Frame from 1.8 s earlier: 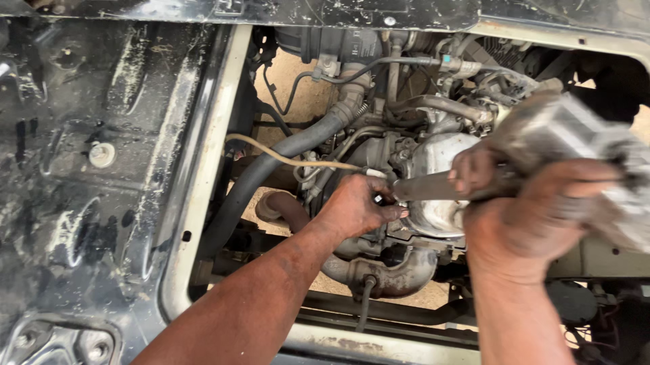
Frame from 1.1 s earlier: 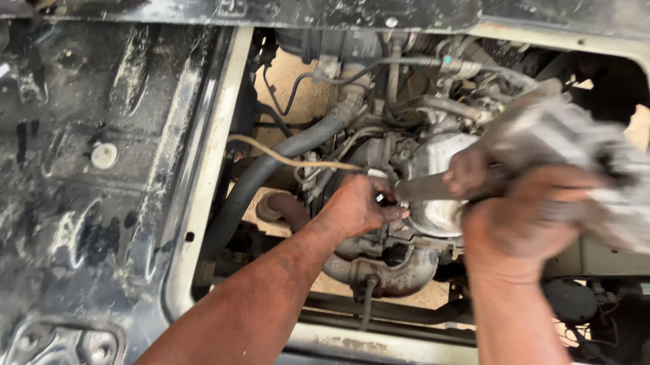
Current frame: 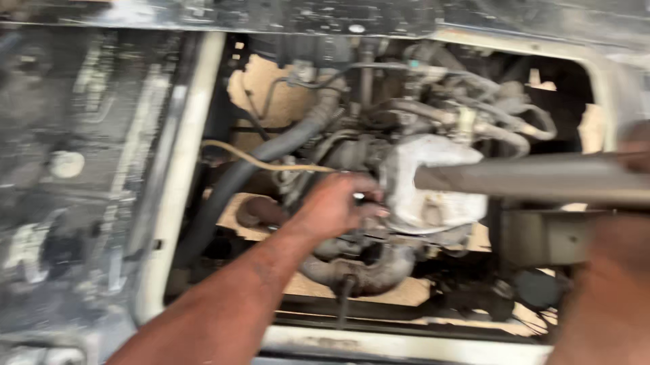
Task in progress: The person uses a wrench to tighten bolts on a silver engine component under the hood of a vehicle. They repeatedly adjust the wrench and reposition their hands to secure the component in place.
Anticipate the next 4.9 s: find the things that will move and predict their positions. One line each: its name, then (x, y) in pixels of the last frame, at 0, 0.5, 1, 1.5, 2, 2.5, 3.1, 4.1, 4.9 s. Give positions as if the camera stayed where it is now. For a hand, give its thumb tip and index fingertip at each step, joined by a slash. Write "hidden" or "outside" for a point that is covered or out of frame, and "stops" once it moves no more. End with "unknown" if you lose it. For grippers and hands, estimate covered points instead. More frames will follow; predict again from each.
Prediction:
silver ring wrench: (333, 205) (319, 205) (284, 201) (311, 201) (302, 187) (304, 204) (299, 179) (308, 213) (334, 249)
hammer with steel pipe handle: (579, 177) outside outside outside outside stops
left hand: (379, 217)/(373, 199) (367, 212)/(370, 194) (327, 198)/(353, 165) (349, 208)/(348, 191) (351, 200)/(359, 189) (357, 193)/(361, 184) (350, 204)/(365, 195) (362, 214)/(351, 214) (363, 219)/(349, 207)
right hand: outside/(589, 183) outside (627, 249)/outside (421, 302)/(426, 282) (430, 297)/(437, 306) (432, 302)/(441, 312) (432, 303)/(443, 314) (432, 300)/(442, 311) (434, 304)/(443, 317)

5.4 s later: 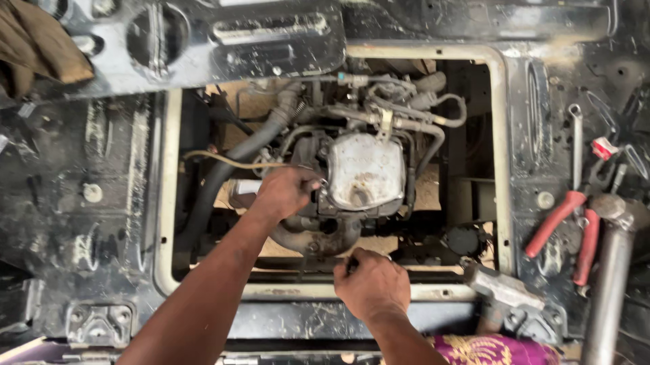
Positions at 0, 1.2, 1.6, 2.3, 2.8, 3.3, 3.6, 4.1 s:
silver ring wrench: (276, 186) (302, 221) (290, 165) (305, 223) (277, 184) (308, 216) (292, 221) (286, 163)
left hand: (310, 195)/(320, 184) (322, 199)/(324, 187) (310, 194)/(328, 184) (326, 203)/(316, 194) (303, 193)/(321, 179) (326, 192)/(325, 182) (328, 198)/(322, 197) (315, 189)/(312, 180)
right hand: (343, 262)/(356, 267) (345, 264)/(358, 270) (346, 261)/(357, 267) (344, 264)/(356, 268) (345, 261)/(358, 267) (346, 259)/(366, 241) (372, 180)/(409, 157) (359, 170)/(383, 141)

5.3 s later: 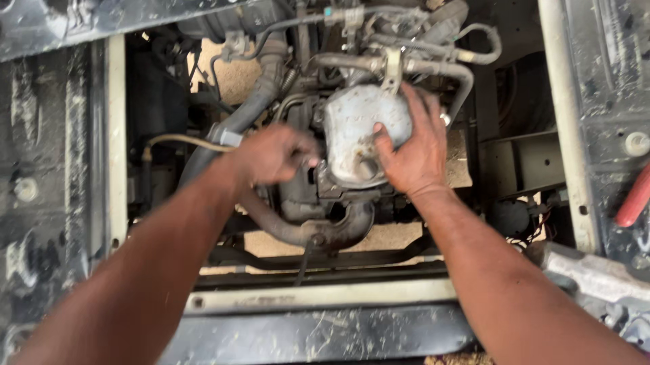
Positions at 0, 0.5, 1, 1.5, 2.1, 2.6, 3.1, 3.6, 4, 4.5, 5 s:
silver ring wrench: (266, 149) (302, 217) (273, 146) (296, 212) (271, 177) (306, 219) (262, 144) (310, 222) (322, 222) (267, 149) (285, 199)
left hand: (319, 163)/(327, 159) (321, 169)/(321, 167) (317, 159)/(327, 154) (321, 174)/(317, 167) (308, 169)/(316, 154) (323, 174)/(323, 177) (315, 163)/(318, 152) (326, 169)/(327, 178) (326, 169)/(329, 179) (309, 162)/(318, 148) (321, 166)/(318, 157)

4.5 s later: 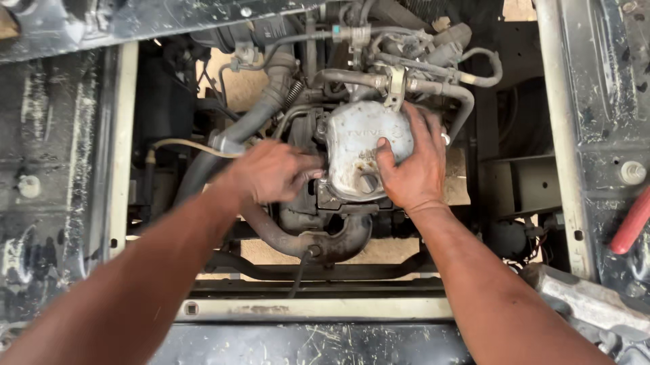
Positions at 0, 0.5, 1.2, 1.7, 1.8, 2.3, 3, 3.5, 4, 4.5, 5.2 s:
silver ring wrench: (269, 159) (285, 210) (268, 162) (293, 215) (298, 213) (273, 199) (298, 227) (269, 154) (280, 213) (303, 231) (266, 194)
left hand: (310, 175)/(320, 161) (321, 179)/(318, 170) (316, 176)/(317, 170) (320, 175)/(320, 171) (323, 177)/(323, 175) (307, 196)/(310, 178) (321, 184)/(318, 178) (315, 178)/(312, 169) (314, 182)/(312, 188) (320, 175)/(321, 191) (300, 164)/(300, 163)

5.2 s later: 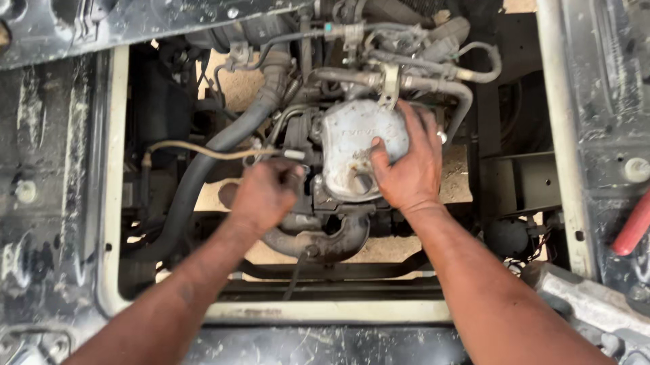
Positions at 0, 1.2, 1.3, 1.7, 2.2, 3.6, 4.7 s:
silver ring wrench: (266, 203) (279, 216) (294, 231) (275, 210) (273, 204) (306, 238) (316, 239)
left hand: (299, 172)/(300, 171) (307, 184)/(304, 188) (313, 184)/(311, 194) (310, 195)/(311, 183) (302, 182)/(305, 178) (314, 188)/(320, 196) (313, 180)/(318, 193)

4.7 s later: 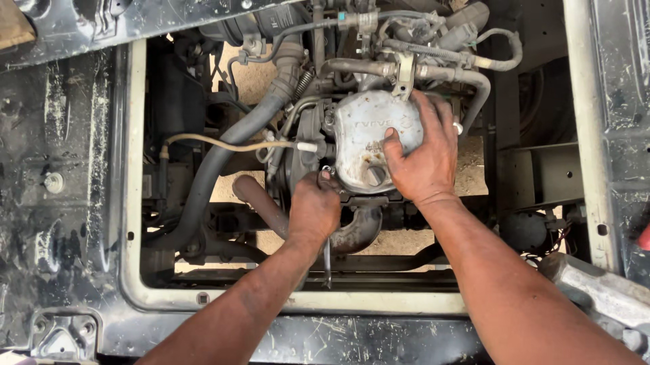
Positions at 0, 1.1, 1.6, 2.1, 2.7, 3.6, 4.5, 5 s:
silver ring wrench: (327, 228) (267, 155) (314, 227) (277, 145) (307, 226) (282, 137) (329, 223) (278, 143)
left hand: (324, 169)/(329, 182) (301, 167)/(320, 159) (327, 176)/(332, 189) (302, 182)/(320, 169) (323, 178)/(325, 188) (299, 165)/(318, 160) (330, 175)/(338, 185) (310, 170)/(313, 163)

